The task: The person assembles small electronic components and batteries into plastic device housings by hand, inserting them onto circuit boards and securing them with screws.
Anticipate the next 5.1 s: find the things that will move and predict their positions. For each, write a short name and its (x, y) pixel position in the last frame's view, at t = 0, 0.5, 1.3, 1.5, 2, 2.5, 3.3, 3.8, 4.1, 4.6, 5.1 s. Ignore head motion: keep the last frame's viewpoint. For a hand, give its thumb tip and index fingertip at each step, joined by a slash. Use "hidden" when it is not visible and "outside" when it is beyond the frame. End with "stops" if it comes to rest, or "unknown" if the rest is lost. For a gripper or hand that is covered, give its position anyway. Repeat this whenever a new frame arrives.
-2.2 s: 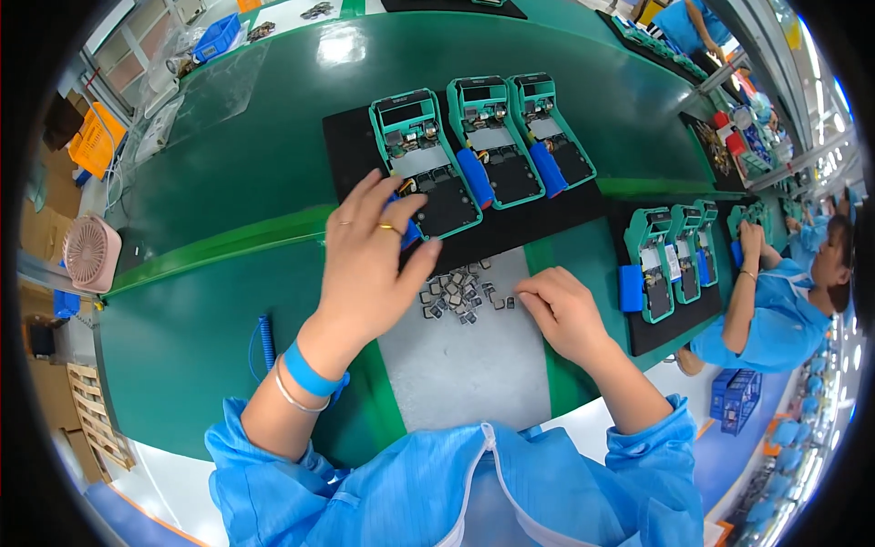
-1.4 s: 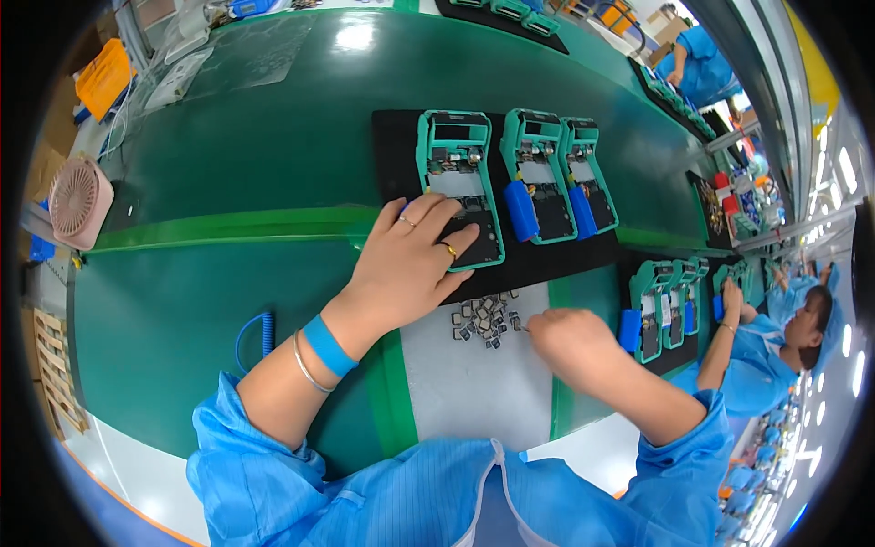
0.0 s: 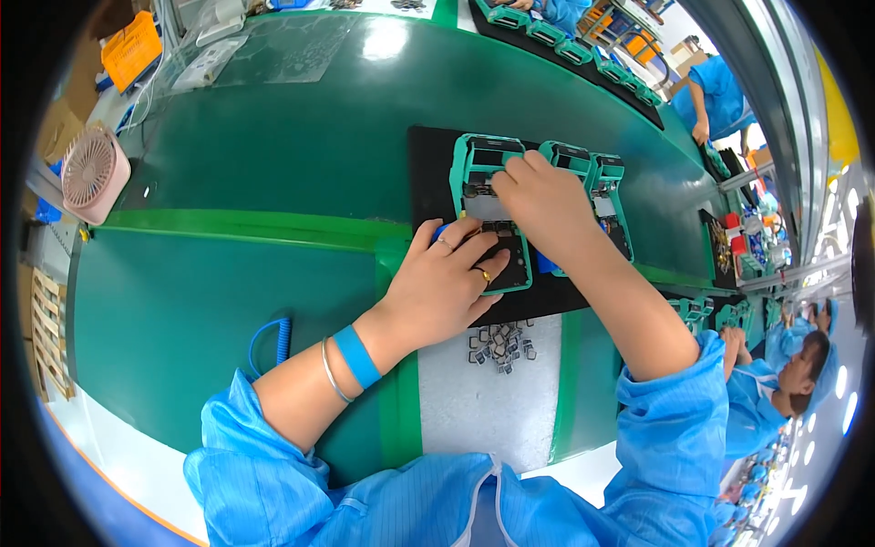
green device housing with blue battery: (491, 212) (463, 204) stops
green device housing with blue battery: (571, 167) (571, 167) (550, 209) (544, 211) stops
small electronic component: hidden (527, 348) (531, 361) (527, 363) (527, 365) (552, 205) (544, 191) hidden hidden hidden hidden
left hand: (486, 301)/(503, 259) (443, 282)/(466, 243) (537, 277)/(557, 239) (531, 282)/(550, 242) (534, 285)/(553, 244) (535, 289)/(555, 247) (534, 288)/(550, 246) (532, 285)/(546, 246) (530, 283)/(548, 244) (536, 284)/(545, 244) (528, 278)/(547, 240)
right hand: (512, 201)/(511, 194) (536, 352)/(538, 343) (545, 382)/(544, 373) (542, 388)/(544, 382) (551, 379)/(552, 372) (564, 221)/(566, 219) (559, 212)/(560, 208) (559, 230)/(563, 224) (567, 275)/(574, 272) (553, 206)/(554, 200) (525, 359)/(526, 349)

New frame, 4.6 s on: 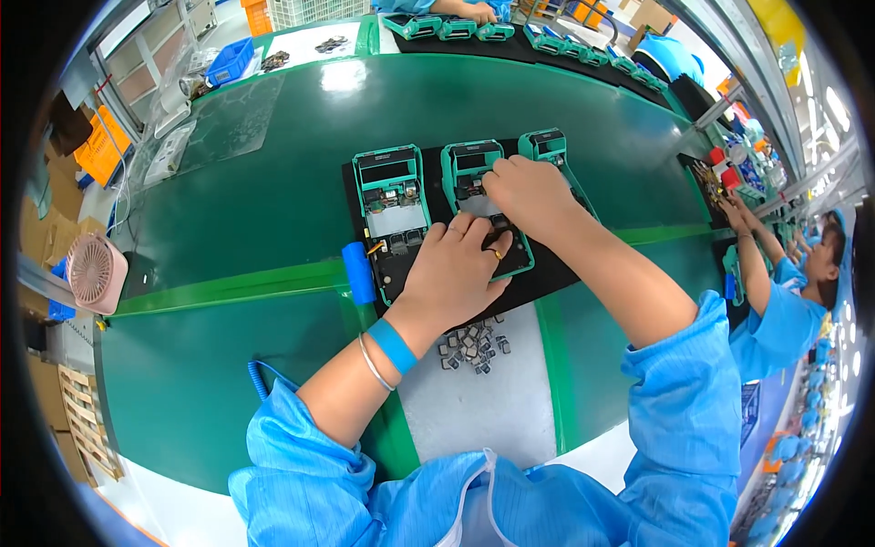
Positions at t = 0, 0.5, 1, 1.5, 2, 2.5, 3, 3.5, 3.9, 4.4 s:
green device housing with blue battery: (396, 223) (396, 223) (396, 223) (396, 223) (396, 223) (396, 223) (396, 223) (397, 219) (408, 200) (397, 201)
green device housing with blue battery: (550, 157) (550, 157) (584, 186) (554, 195) (541, 191) (536, 195) (531, 198) (530, 197) (558, 230) (566, 225)
black foam tray: (465, 232) (465, 232) (465, 232) (465, 232) (465, 232) (465, 232) (467, 230) (471, 233) (484, 244) (469, 232)
small electronic component: (505, 346) (501, 342) (499, 355) (497, 358) (548, 191) (541, 184) hidden hidden hidden hidden
left hand: (501, 279)/(501, 237) (491, 275)/(500, 233) (566, 255)/(573, 213) (552, 264)/(565, 231) (555, 267)/(568, 234) (556, 268)/(566, 236) (543, 278)/(557, 227) (354, 285)/(330, 254) (349, 248)/(349, 220) (361, 270)/(384, 248)
right hand: (503, 197)/(501, 191) (508, 355)/(506, 345) (515, 375)/(514, 366) (521, 372)/(522, 365) (560, 209)/(557, 202) (556, 201)/(555, 194) (565, 200)/(570, 189) (591, 242)/(593, 227) (604, 292)/(611, 280) (386, 301)/(391, 263)

